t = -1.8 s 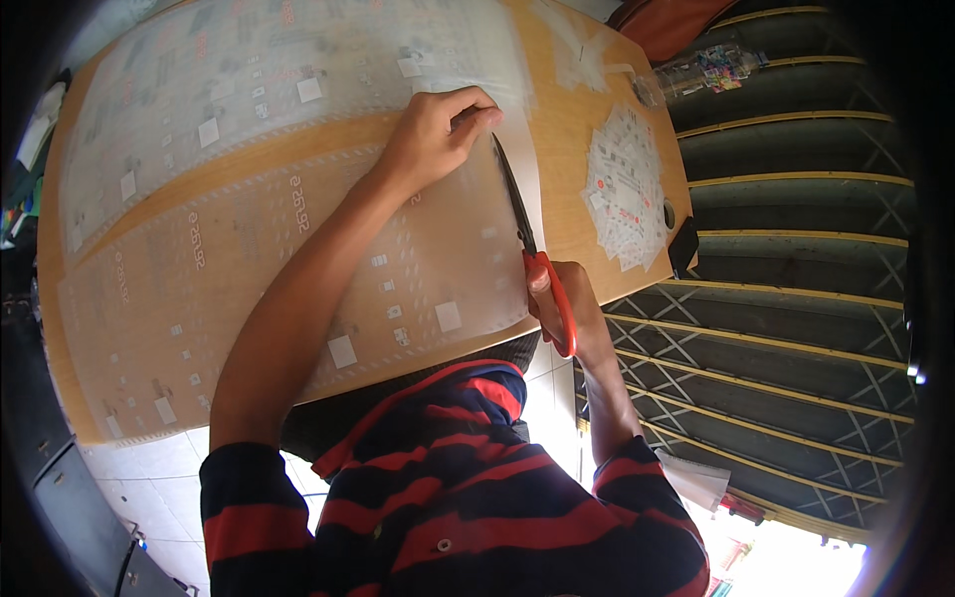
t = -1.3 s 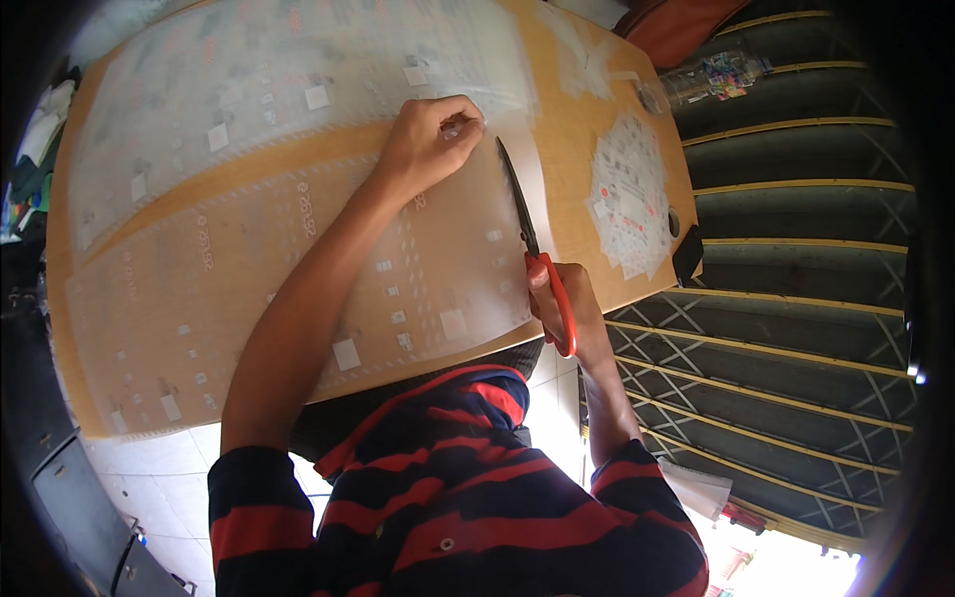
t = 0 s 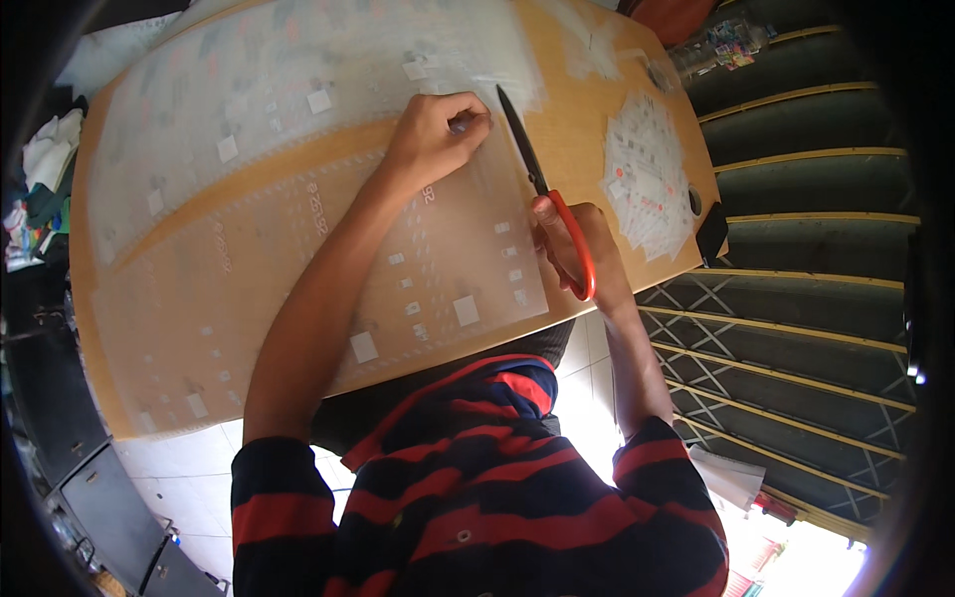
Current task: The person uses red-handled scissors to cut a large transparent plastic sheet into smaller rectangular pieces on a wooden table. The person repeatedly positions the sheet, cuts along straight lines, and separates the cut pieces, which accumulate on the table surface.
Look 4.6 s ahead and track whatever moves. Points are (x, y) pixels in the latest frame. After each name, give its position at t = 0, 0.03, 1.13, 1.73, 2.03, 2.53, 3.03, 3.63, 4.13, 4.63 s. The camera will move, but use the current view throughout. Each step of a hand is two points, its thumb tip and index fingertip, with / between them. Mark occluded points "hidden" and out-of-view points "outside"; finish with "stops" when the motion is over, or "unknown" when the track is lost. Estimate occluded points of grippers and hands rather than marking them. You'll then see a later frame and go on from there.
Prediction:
red-handled scissors: (543, 191) (548, 191) (478, 398) (482, 393) (477, 382) (475, 377) (473, 372) (468, 367) (479, 358) (523, 342)
large printed transparent plastic sheet: (306, 276) (304, 275) (300, 282) (302, 282) (300, 282) (301, 282) (300, 281) (300, 282) (299, 281) (370, 314)
right hand: (538, 195)/(550, 255) (540, 194)/(549, 255) (477, 427)/(473, 427) (477, 417)/(479, 435) (464, 404)/(482, 424) (478, 391)/(472, 419) (467, 385)/(474, 424) (459, 374)/(469, 418) (461, 365)/(493, 407) (524, 344)/(527, 392)

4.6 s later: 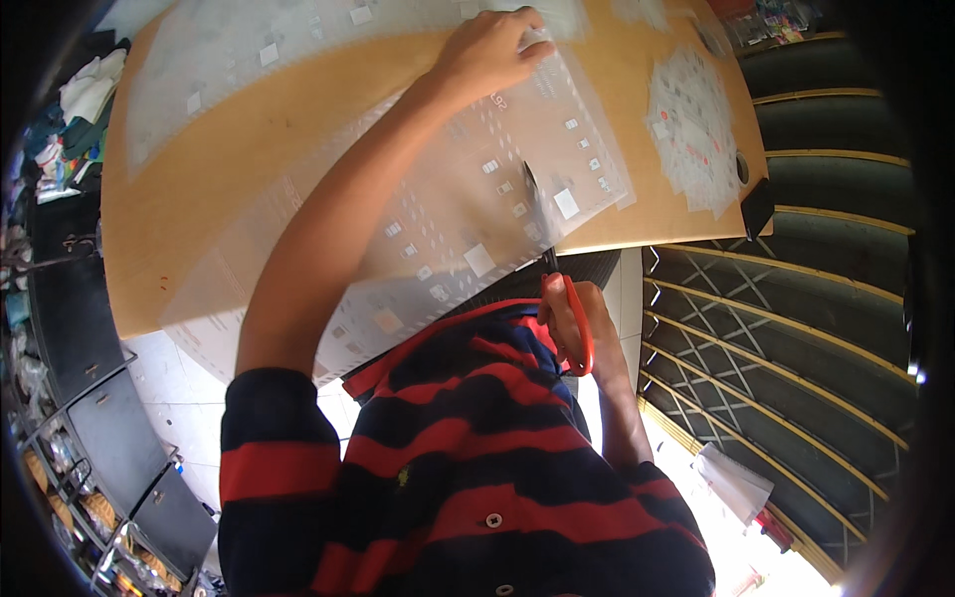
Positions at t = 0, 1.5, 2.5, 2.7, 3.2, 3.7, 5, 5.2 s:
red-handled scissors: (552, 270) (576, 277) (573, 248) (566, 241) (558, 225) (538, 197) (625, 261) (622, 289)
large printed transparent plastic sheet: (395, 224) (425, 234) (397, 242) (397, 244) (388, 246) hidden (272, 183) (272, 183)
printed transparent plastic piece: hidden hidden hidden hidden hidden hidden (547, 124) (519, 160)
left hand: (540, 37)/(531, 36) (470, 226)/(445, 160) (491, 237)/(449, 164) stops
right hand: (551, 269)/(550, 328) (562, 288)/(575, 313) (553, 250)/(587, 303) (551, 238)/(593, 294) (547, 221)/(593, 289) (530, 192)/(590, 262) (650, 291)/(587, 307) (643, 321)/(590, 327)

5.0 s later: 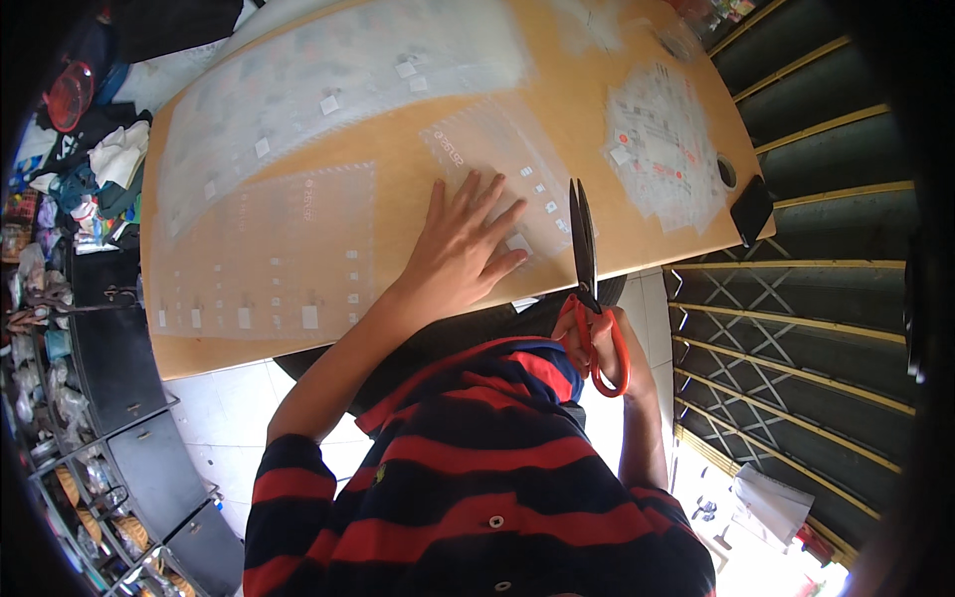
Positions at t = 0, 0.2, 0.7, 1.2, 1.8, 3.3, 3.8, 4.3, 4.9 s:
red-handled scissors: (589, 296) (593, 322) (568, 354) (547, 346) (545, 342) (535, 336) (530, 331) (521, 331) (513, 340)
printed transparent plastic piece: (500, 176) (480, 214) (454, 239) (476, 268) (473, 259) (468, 268) (473, 273) (473, 271) (451, 295)
left hand: (505, 248)/(509, 208) (472, 267)/(461, 254) (443, 324)/(469, 298) (427, 328)/(448, 328) (425, 328)/(452, 325) (435, 339)/(449, 336) (428, 343)/(451, 342) (428, 346)/(448, 346) (425, 286)/(410, 256)
right hand: (608, 322)/(565, 344) (606, 353)/(572, 363) (577, 379)/(563, 392) (552, 360)/(568, 390) (537, 359)/(560, 384) (528, 353)/(549, 382) (521, 345)/(548, 384) (507, 347)/(536, 371) (507, 365)/(523, 375)

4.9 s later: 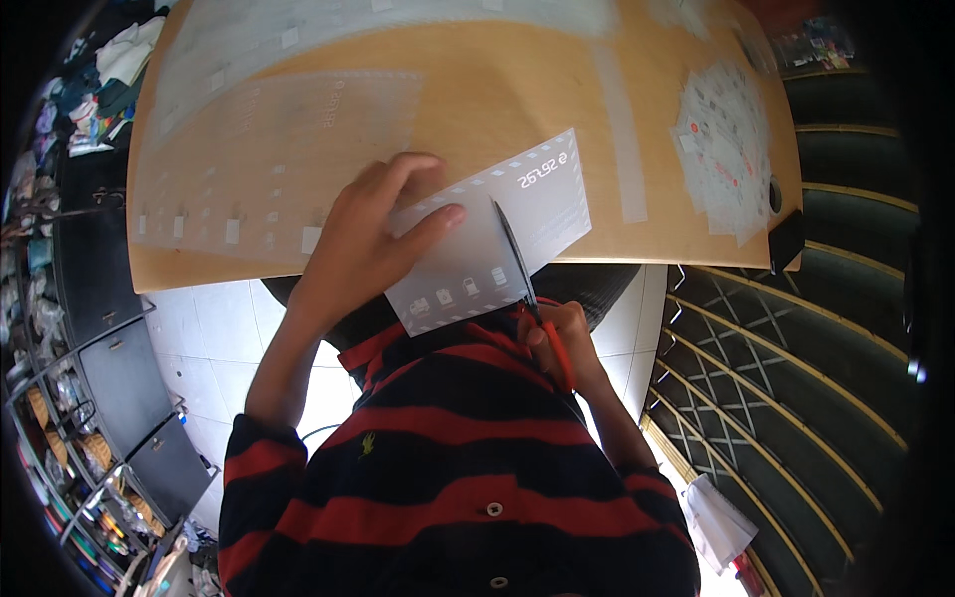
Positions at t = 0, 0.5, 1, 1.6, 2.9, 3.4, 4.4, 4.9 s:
red-handled scissors: (533, 303) (522, 295) (513, 276) (494, 262) (663, 320) (611, 305) (584, 338) (620, 296)
large printed transparent plastic sheet: (269, 164) (269, 164) (269, 164) (269, 164) (269, 164) (264, 175) (382, 166) (399, 157)
printed transparent plastic piece: (485, 242) (479, 266) (463, 241) (391, 227) (720, 143) hidden hidden hidden
small plastic piece with logo: hidden (538, 192) (538, 192) (538, 192) (714, 150) (723, 150) stops
left hand: (457, 226)/(444, 187) (479, 222)/(447, 236) (479, 197)/(450, 208) (431, 166)/(401, 179) (703, 111)/(695, 100) (376, 139)/(385, 93) (484, 77)/(445, 30) (464, 55)/(432, 27)
right hand: (526, 331)/(532, 341) (518, 326)/(515, 321) (496, 299)/(503, 302) (487, 283)/(492, 304) (669, 337)/(611, 328) (599, 348)/(564, 317) (595, 363)/(564, 368) (639, 309)/(588, 344)

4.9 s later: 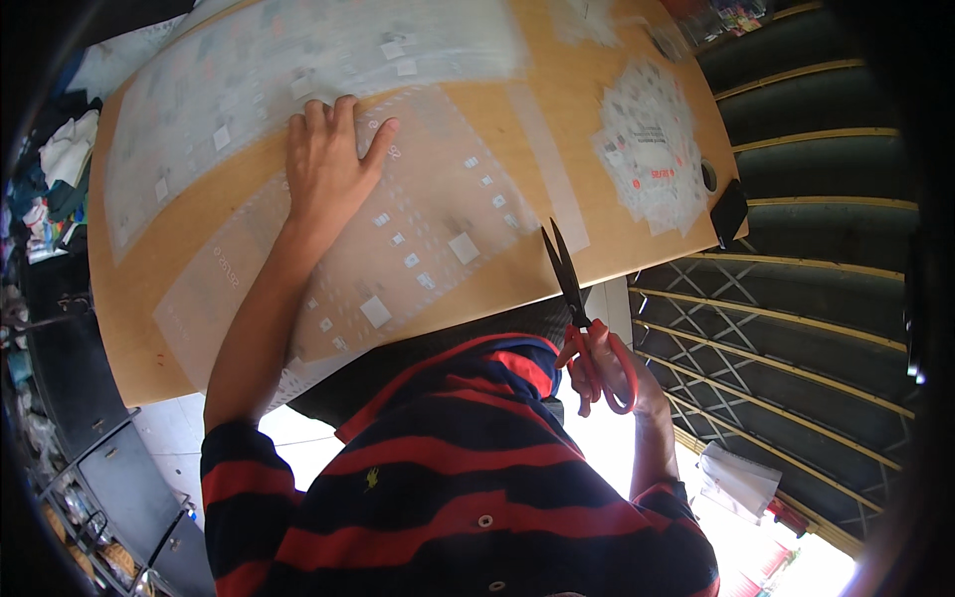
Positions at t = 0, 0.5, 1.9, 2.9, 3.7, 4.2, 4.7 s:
red-handled scissors: (580, 318) (520, 340) (499, 324) (490, 312) (491, 295) (492, 305) (479, 314)
large printed transparent plastic sheet: (351, 246) (331, 251) (320, 256) (308, 257) (301, 261) (296, 254) (287, 264)
left hand: (389, 125)/(354, 101) (379, 118)/(359, 108) (376, 111)/(365, 103) (377, 107)/(367, 104) (377, 103)/(367, 97) (366, 94)/(359, 90) (363, 100)/(360, 95)
right hand: (600, 328)/(562, 367) (526, 373)/(518, 373) (504, 353)/(504, 368) (496, 328)/(502, 366) (480, 305)/(511, 348) (475, 341)/(501, 347) (471, 368)/(486, 346)

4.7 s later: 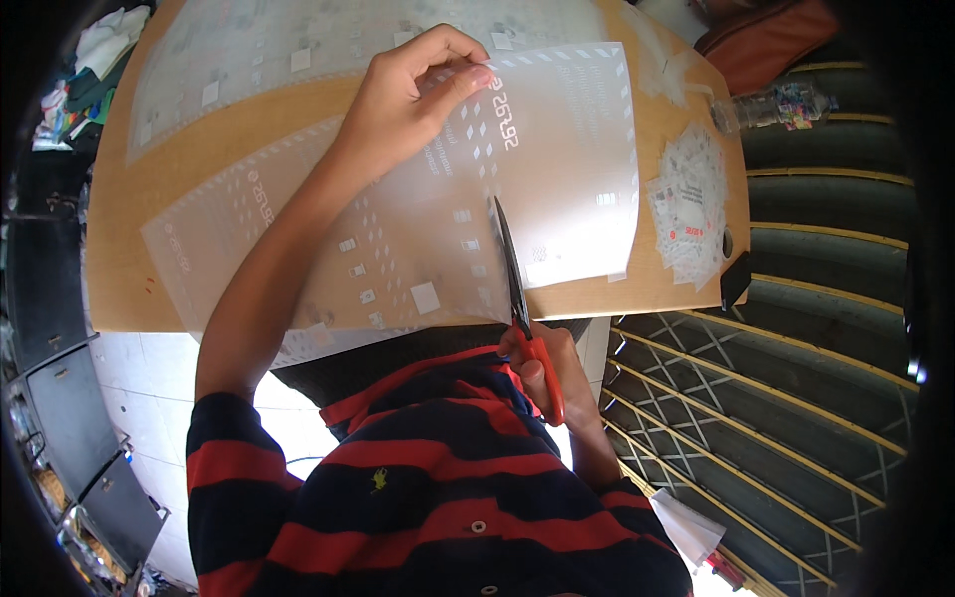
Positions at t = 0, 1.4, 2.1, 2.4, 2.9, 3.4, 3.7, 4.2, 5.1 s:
red-handled scissors: (522, 319) (550, 353) (559, 353) (559, 345) (565, 341) (563, 324) (565, 318) (571, 298) (553, 246)
large printed transparent plastic sheet: (395, 209) (484, 288) (501, 304) (503, 287) (496, 301) (487, 316) (476, 317) (470, 320) (361, 255)
printed transparent plastic piece: hidden hidden hidden hidden hidden (607, 233) (602, 229) (598, 227) (580, 223)
left hand: (489, 75)/(483, 69) (582, 181)/(583, 169) (596, 203)/(598, 196) (566, 208)/(556, 188) (534, 230)/(512, 220) (551, 213)/(521, 205) (554, 211)/(523, 200) (558, 212)/(525, 200) (424, 120)/(403, 113)
right hand: (516, 370)/(512, 351) (536, 401)/(541, 386) (542, 382)/(533, 378) (546, 381)/(540, 376) (567, 377)/(537, 362) (561, 360)/(548, 353) (569, 353)/(548, 352) (600, 340)/(551, 340) (576, 273)/(525, 308)

